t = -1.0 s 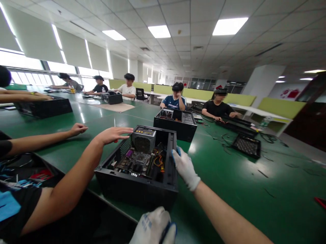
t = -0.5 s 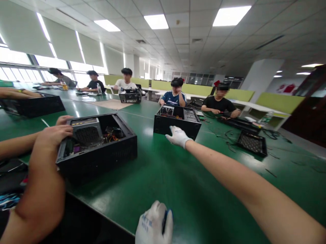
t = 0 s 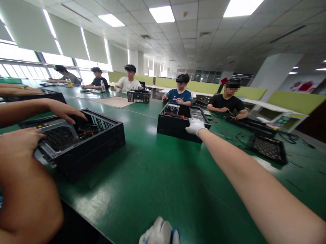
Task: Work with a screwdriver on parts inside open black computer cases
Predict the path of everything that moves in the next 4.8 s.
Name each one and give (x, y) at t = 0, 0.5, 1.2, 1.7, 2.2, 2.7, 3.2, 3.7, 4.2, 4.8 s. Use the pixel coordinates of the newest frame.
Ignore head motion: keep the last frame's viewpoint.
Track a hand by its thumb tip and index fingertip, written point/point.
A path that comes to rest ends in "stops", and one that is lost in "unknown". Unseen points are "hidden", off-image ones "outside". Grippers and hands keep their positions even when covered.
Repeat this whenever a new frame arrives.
large black computer case with drive cage: (182, 122) (186, 129) (227, 186) (275, 242) outside outside outside outside outside outside
black CPU cooler fan: hidden hidden hidden (216, 205) (216, 205) (216, 205) (216, 205) (205, 193) (231, 196) (247, 197)
left hand: (88, 103)/(82, 110) (174, 226)/(172, 220) outside outside unknown
right hand: (187, 126)/(189, 122) (191, 134)/(193, 128) outside/(263, 215) outside unknown

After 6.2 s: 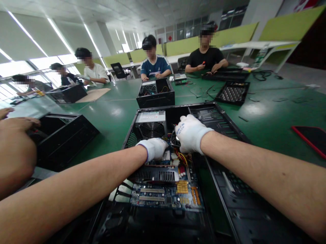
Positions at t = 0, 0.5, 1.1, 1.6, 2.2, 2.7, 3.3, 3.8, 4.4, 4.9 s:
black CPU cooler fan: (177, 139) (176, 139) (177, 139) (177, 139) (176, 139) (176, 139) (177, 139) (176, 137) (175, 135) (167, 138)
left hand: (162, 159)/(166, 151) (165, 160)/(167, 152) (165, 160)/(167, 151) (165, 159)/(167, 151) (166, 163)/(167, 153) (164, 163)/(166, 151) (165, 161)/(167, 150) (162, 163)/(167, 149) (167, 159)/(165, 151) (155, 164)/(156, 162)
right hand: (180, 151)/(180, 141) (181, 151)/(180, 141) (180, 150)/(181, 137) (180, 150)/(180, 138) (180, 150)/(181, 136) (180, 149)/(181, 137) (180, 149)/(180, 138) (178, 147)/(179, 135) (178, 144)/(179, 132) (203, 133)/(207, 111)

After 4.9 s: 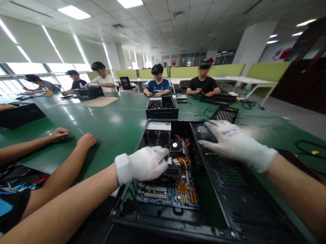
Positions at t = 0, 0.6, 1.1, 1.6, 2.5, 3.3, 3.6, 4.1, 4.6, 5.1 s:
large black computer case with drive cage: (184, 176) (166, 174) (106, 151) (73, 134) stops
black computer case with green motherboard: (162, 108) (162, 108) (162, 108) (162, 108) (161, 113) (172, 150) (177, 166) (178, 177) stops
CPU cooler with blue fan blades: hidden hidden hidden hidden hidden (163, 164) (163, 164) (163, 164) (164, 164) (181, 157)
left hand: (165, 161)/(164, 161) (155, 225)/(143, 213) (109, 198)/(110, 183) (137, 177)/(137, 174) (135, 176)/(136, 177) (142, 176)/(142, 172) (168, 202)/(158, 205) (170, 217)/(158, 222) stops
right hand: (201, 141)/(205, 126) (217, 156)/(218, 163) (149, 143)/(150, 141) (139, 133)/(141, 128) (162, 117)/(164, 113) (172, 177)/(182, 175) (181, 213)/(191, 211) (176, 185)/(185, 181) (166, 174)/(171, 172) (179, 163)/(187, 165)

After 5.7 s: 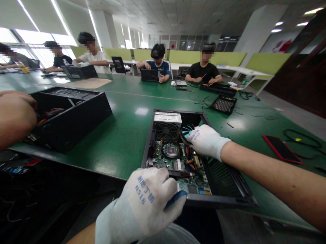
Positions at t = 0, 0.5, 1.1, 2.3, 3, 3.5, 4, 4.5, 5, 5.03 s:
CPU cooler with blue fan blades: (189, 136) (189, 135) (191, 128) (194, 129) (200, 130) stops
left hand: (182, 193)/(169, 199) (180, 191)/(169, 198) (181, 193)/(170, 199) (177, 182)/(181, 173) (172, 153)/(174, 145) (172, 154)/(173, 146) (174, 153)/(175, 146) (172, 150)/(172, 147) stops
right hand: (192, 144)/(193, 144) (193, 141)/(194, 140) (191, 134)/(197, 133) (191, 130)/(194, 128) (190, 133)/(193, 129) stops

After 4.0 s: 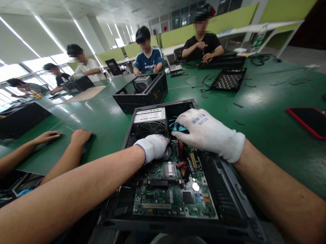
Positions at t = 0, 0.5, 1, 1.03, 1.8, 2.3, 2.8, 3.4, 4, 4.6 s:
left hand: (166, 154)/(168, 145) (163, 151)/(165, 146) (161, 152)/(165, 145) (161, 152)/(166, 145) (164, 153)/(165, 146) (166, 152)/(166, 146) (166, 152)/(165, 147) (165, 152)/(167, 145) (164, 153)/(165, 146) (159, 145)/(162, 140)

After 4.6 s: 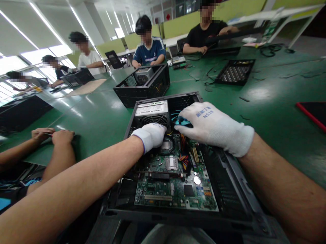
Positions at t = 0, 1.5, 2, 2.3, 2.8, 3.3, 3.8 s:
black computer case with green motherboard: (172, 163) (163, 167) (99, 160) (71, 151) (13, 139) stops
black computer case with yellow-labelled power supply: (142, 85) (142, 85) (142, 85) (142, 85) (142, 85) (143, 94) (147, 126)
CPU cooler with blue fan blades: (182, 120) outside stops
left hand: (160, 139)/(164, 135) (178, 149)/(174, 139) (128, 199)/(130, 197) unknown
right hand: (177, 126)/(182, 120) (210, 139)/(204, 119) (158, 135)/(159, 118) (119, 126)/(126, 114) (113, 111)/(118, 100) (139, 99)/(143, 93) (148, 148)/(158, 139)

